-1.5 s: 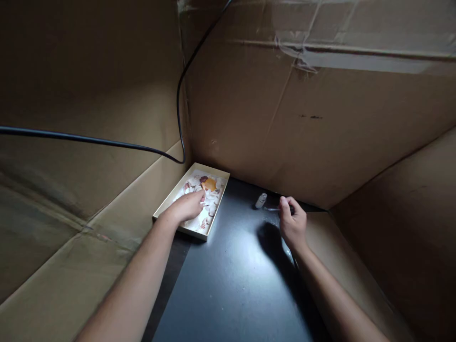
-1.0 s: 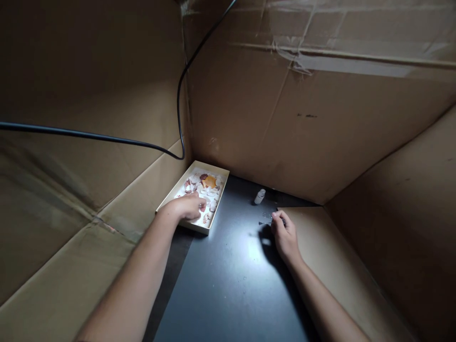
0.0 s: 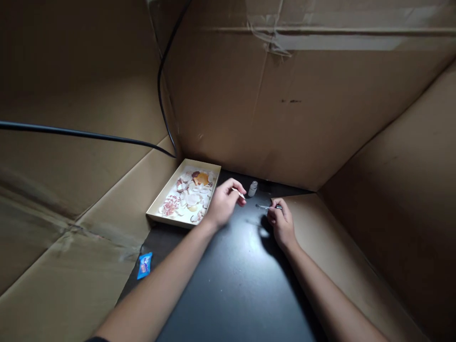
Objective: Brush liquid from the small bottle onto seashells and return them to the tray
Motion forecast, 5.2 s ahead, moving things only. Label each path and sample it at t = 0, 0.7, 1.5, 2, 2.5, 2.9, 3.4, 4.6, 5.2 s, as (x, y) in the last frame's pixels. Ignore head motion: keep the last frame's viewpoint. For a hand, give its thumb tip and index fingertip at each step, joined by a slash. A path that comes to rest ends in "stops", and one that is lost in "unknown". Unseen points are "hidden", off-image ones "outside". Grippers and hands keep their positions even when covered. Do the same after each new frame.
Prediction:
white ribbed seashell: (239, 194) (245, 204) (245, 206) (248, 206) (246, 206) (247, 208) (247, 206) stops
small bottle-cap brush: (269, 208) (258, 209) (259, 208) (261, 207) (258, 207) (258, 207) (259, 205) (254, 211) (259, 205)
left hand: (237, 192)/(241, 192) (247, 206)/(247, 199) (252, 208)/(246, 202) (252, 209)/(248, 204) (251, 210)/(250, 208) (252, 210)/(251, 210) (253, 208)/(250, 209) (250, 212)/(249, 200) (251, 211)/(249, 199)
right hand: (270, 207)/(274, 210) (260, 208)/(260, 212) (261, 208)/(261, 213) (264, 207)/(261, 212) (260, 210)/(256, 211) (260, 210)/(255, 210) (263, 209)/(258, 209) (258, 214)/(253, 211) (264, 208)/(258, 205)

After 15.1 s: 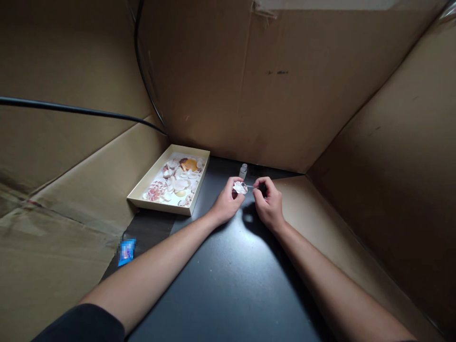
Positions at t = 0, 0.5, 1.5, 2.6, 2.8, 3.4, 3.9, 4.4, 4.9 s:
left hand: (244, 194)/(244, 182) (241, 190)/(240, 182) (236, 187)/(239, 182) (241, 186)/(240, 187) (245, 188)/(240, 188) (244, 191)/(243, 191) (245, 190)/(241, 191) (246, 190)/(241, 191) (248, 194)/(243, 195)

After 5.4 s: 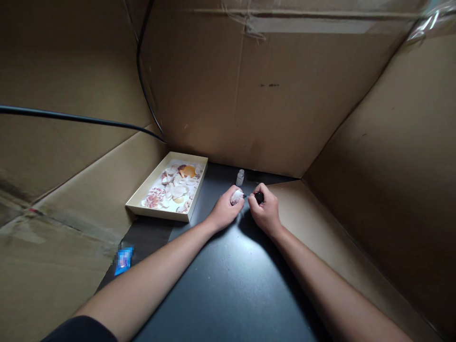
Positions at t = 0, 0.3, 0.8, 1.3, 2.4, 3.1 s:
left hand: (245, 199)/(242, 199) (245, 201)/(244, 197) (243, 200)/(244, 194) (244, 198)/(245, 190) (239, 194)/(244, 188) (239, 195)/(242, 188)

